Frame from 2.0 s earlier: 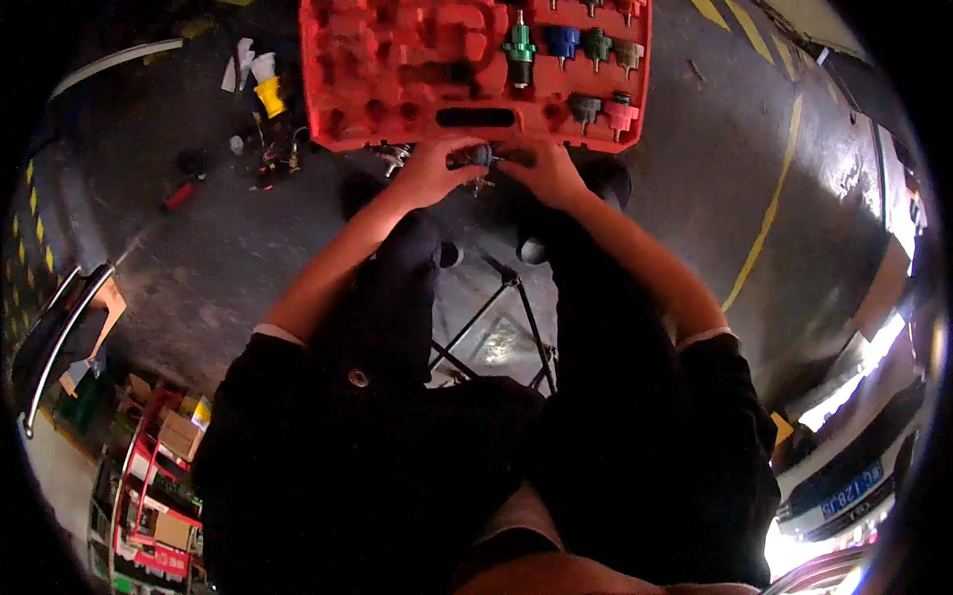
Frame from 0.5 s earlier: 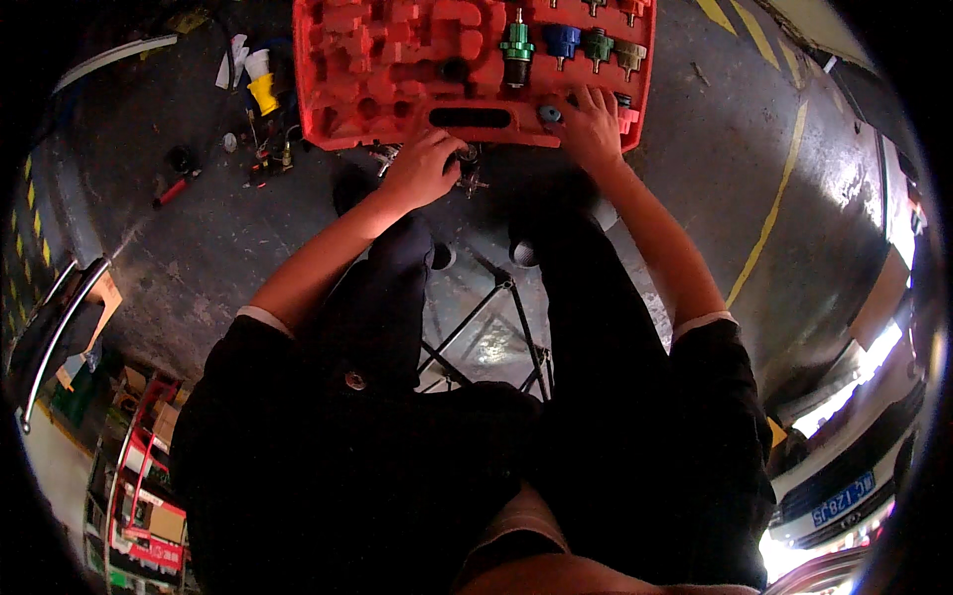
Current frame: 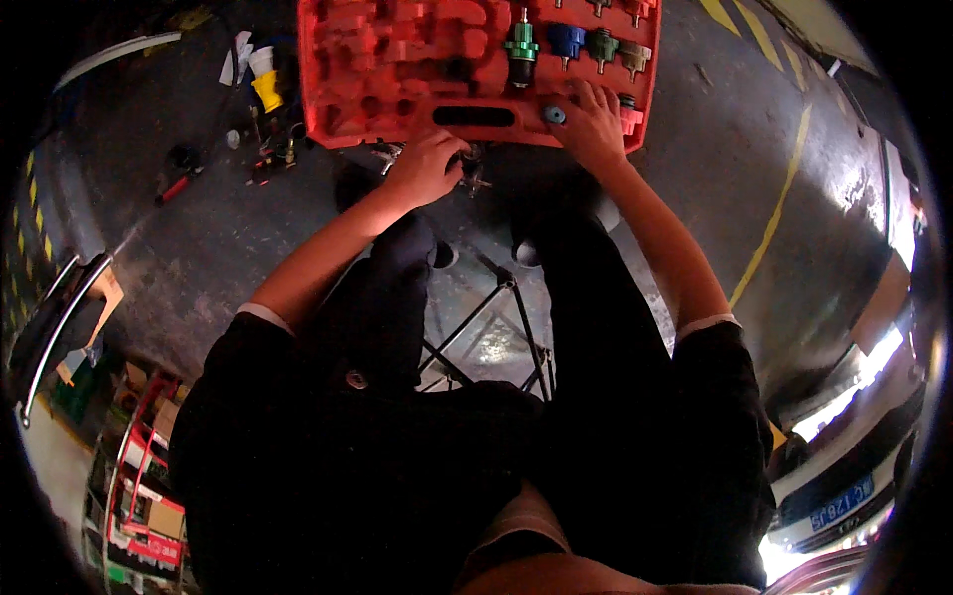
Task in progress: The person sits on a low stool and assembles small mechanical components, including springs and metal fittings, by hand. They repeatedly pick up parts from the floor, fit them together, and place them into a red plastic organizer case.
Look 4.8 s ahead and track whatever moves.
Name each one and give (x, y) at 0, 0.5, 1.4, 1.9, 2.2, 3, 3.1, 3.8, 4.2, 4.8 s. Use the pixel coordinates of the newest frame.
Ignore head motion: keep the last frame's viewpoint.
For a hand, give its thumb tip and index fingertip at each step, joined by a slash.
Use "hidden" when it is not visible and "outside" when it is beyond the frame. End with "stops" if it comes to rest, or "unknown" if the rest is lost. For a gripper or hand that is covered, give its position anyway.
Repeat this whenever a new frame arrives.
light blue adapter cap: (555, 115) (479, 169) (363, 119) (374, 115) (378, 114) (364, 121) (361, 121) (382, 123) (408, 156) (423, 212)
left hand: (460, 163)/(466, 148) (489, 181)/(494, 156) (399, 120)/(395, 112) (407, 112)/(401, 104) (406, 114)/(400, 106) (413, 115)/(410, 98) (410, 115)/(407, 98) (412, 143)/(417, 127) (429, 177)/(433, 164) (394, 164)/(394, 150)
right hand: (554, 122)/(557, 98) (508, 184)/(501, 153) (508, 183)/(501, 166) (508, 186)/(502, 174) (509, 186)/(503, 174) (507, 188)/(503, 179) (507, 189)/(503, 180) (511, 181)/(505, 172) (511, 177)/(505, 168) (515, 189)/(508, 179)

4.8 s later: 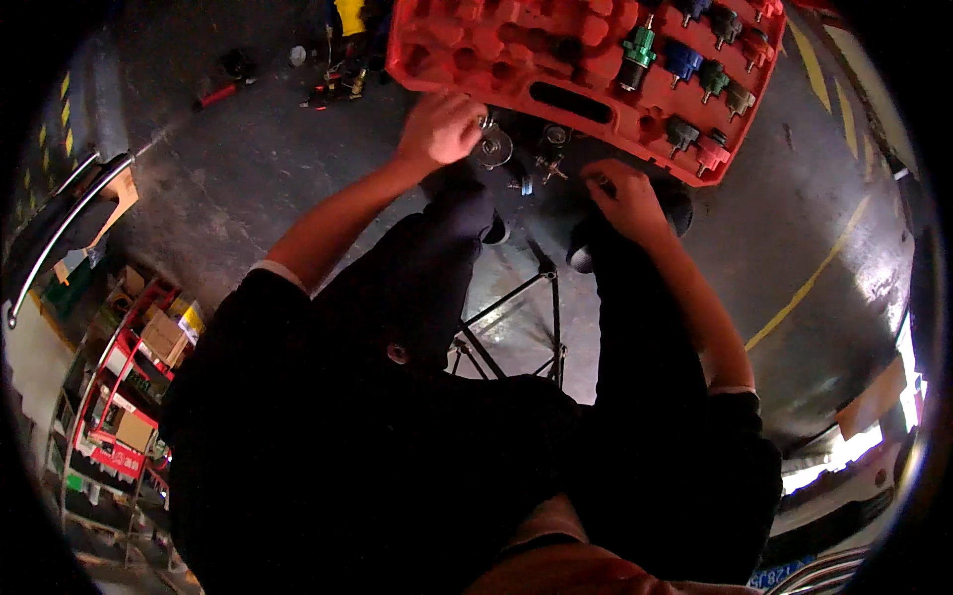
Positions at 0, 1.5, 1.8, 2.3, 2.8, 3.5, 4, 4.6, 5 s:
black cylindrical adapter: hidden (459, 120) (535, 150) (539, 155) (550, 144) (531, 39) (535, 41) (508, 32) (515, 33)
left hand: (474, 123)/(479, 110) (476, 126)/(469, 100) (528, 157)/(540, 138) (546, 176)/(564, 134) (552, 162)/(566, 128) (533, 52)/(530, 27) (534, 54)/(530, 30) (501, 45)/(501, 17) (509, 42)/(514, 14)
right hand: (593, 186)/(588, 174) (579, 191)/(578, 168) (566, 178)/(571, 138) (572, 175)/(577, 139) (579, 167)/(588, 132) (584, 147)/(582, 129) (586, 148)/(583, 131) (584, 158)/(580, 141) (584, 159)/(581, 140)

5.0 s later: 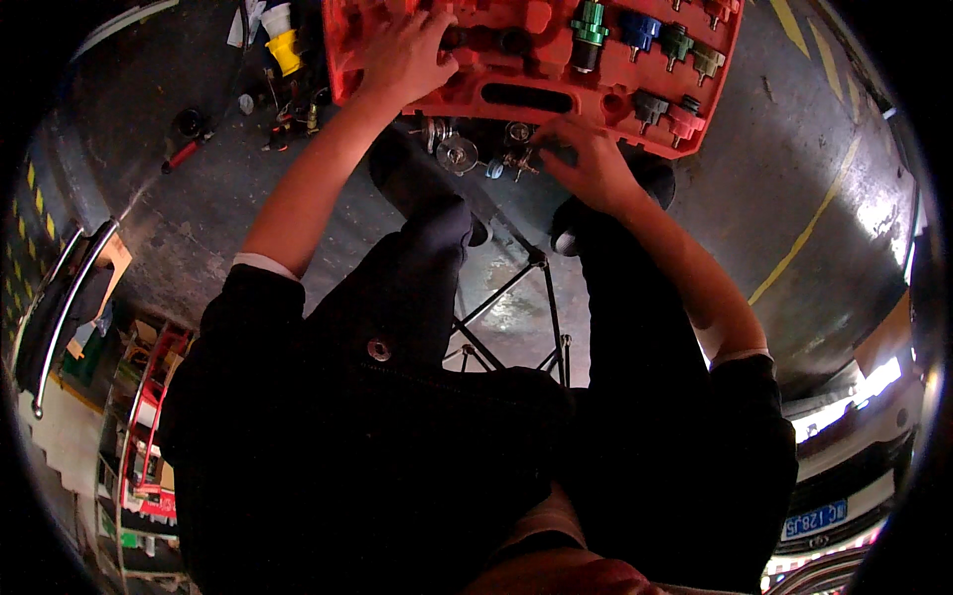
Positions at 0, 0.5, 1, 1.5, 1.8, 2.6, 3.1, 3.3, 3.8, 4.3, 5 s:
black cylindrical adapter: hidden hidden hidden hidden hidden hidden (371, 103) (464, 134) (506, 161) (532, 151) (514, 160)
left hand: (450, 44)/(448, 14) (457, 46)/(447, 19) (455, 54)/(453, 15) (460, 81)/(463, 38) (434, 91)/(424, 50) (330, 103)/(324, 74) (390, 112)/(370, 84) (472, 153)/(461, 113) (522, 194)/(517, 150) (516, 186)/(524, 127) (517, 176)/(529, 135)
right hand: (549, 155)/(542, 136) (546, 152)/(539, 128) (548, 156)/(541, 133) (553, 158)/(545, 139) (555, 165)/(546, 145) (553, 179)/(545, 160) (552, 180)/(543, 156) (548, 181)/(540, 148) (551, 190)/(538, 151) (548, 170)/(548, 132) (547, 169)/(536, 149)

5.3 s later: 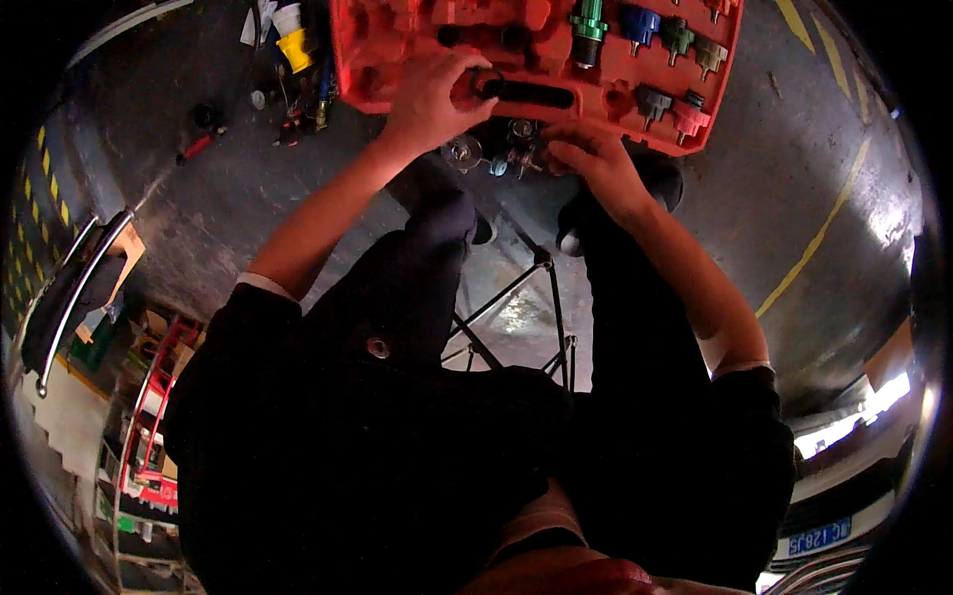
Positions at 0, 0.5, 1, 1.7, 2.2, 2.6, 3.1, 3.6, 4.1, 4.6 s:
black cylindrical adapter: (481, 86) (473, 38) (478, 37) stops
metal thermostat with spring: (441, 130) (441, 130) (441, 130) (441, 130) (441, 130) (441, 130) (440, 130) (437, 129) (474, 141) (513, 161)
left hand: (492, 100)/(486, 66) (484, 50)/(472, 21) (485, 50)/(476, 18) (478, 45)/(477, 15) (433, 86)/(434, 68) (425, 134)/(422, 119) (436, 147)/(415, 120) (436, 141)/(422, 119) (463, 147)/(471, 130) (501, 168)/(510, 149)
right hand: (552, 148)/(542, 138) (548, 135)/(539, 130) (546, 133)/(538, 129) (549, 140)/(540, 133) (558, 152)/(553, 141) (563, 169)/(560, 156) (561, 180)/(558, 164) (564, 178)/(562, 165) (545, 177)/(544, 153) (530, 182)/(535, 152)

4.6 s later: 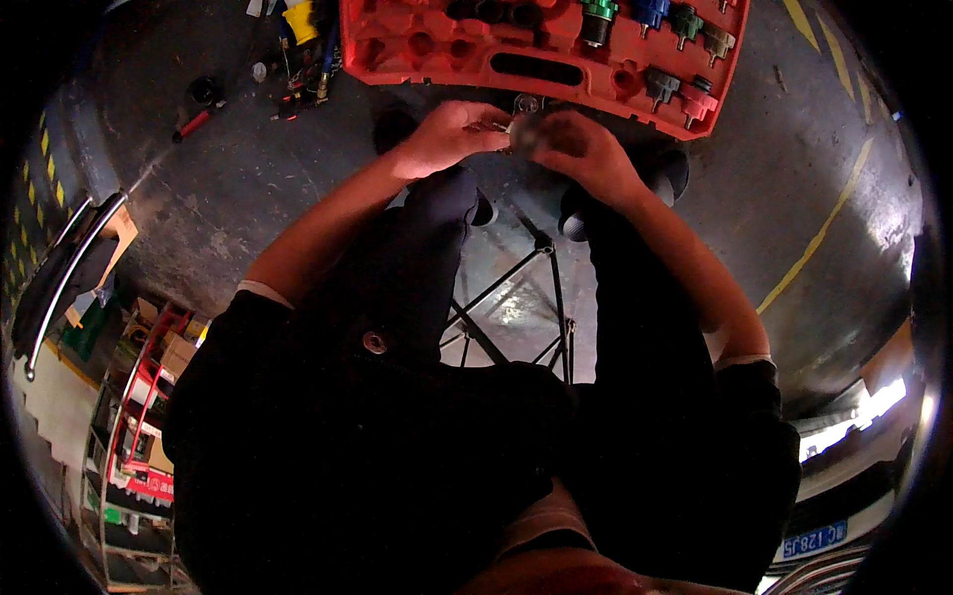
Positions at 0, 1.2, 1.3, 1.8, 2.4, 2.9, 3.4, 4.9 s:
metal thermostat with spring: (520, 134) (535, 125) (537, 125) (596, 64) hidden outside (685, 474) (656, 359)
left hand: (507, 141)/(516, 124) (507, 127)/(517, 114) (508, 129)/(518, 105) (548, 62)/outside unknown
right hand: (537, 156)/(542, 129) (549, 152)/(552, 119) (553, 150)/(553, 118) (630, 112)/(625, 54) unknown

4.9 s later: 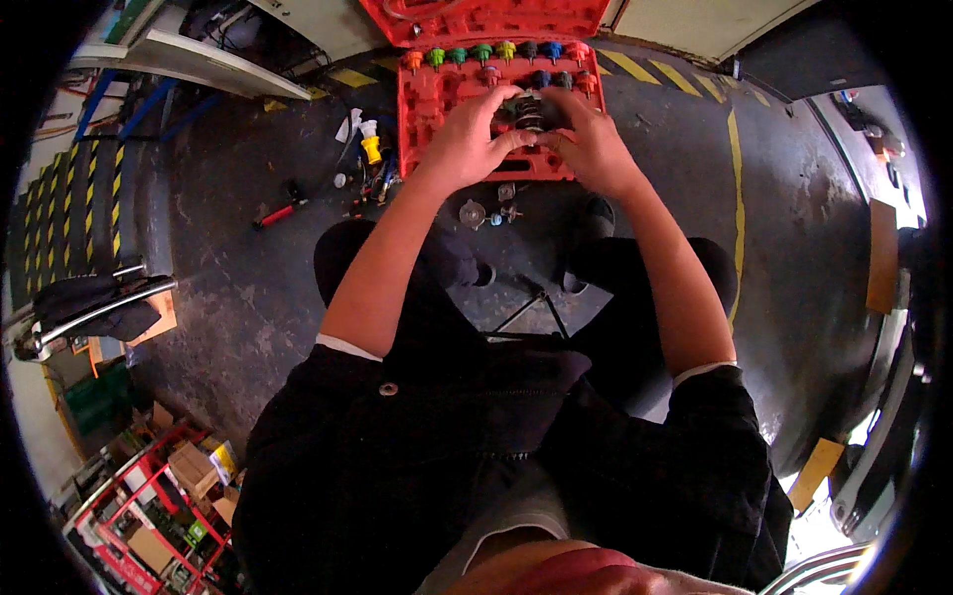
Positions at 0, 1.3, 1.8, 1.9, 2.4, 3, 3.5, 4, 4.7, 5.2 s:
metal thermostat with spring: (526, 113) (528, 106) (528, 104) (530, 104) (529, 104) (530, 103) (532, 108) (526, 105) (528, 121) (487, 133)
left hand: (527, 133)/(518, 92) (528, 128)/(517, 85) (528, 124)/(516, 86) (529, 124)/(517, 86) (531, 122)/(513, 85) (531, 122)/(516, 82) (534, 130)/(525, 81) (528, 128)/(515, 80) (523, 140)/(525, 92) (475, 152)/(482, 105)
right hand: (544, 139)/(548, 90) (537, 134)/(543, 85) (537, 135)/(543, 83) (538, 134)/(543, 84) (538, 130)/(543, 84) (543, 125)/(544, 82) (546, 133)/(538, 90) (552, 122)/(560, 79) (546, 121)/(550, 103) (500, 130)/(499, 112)

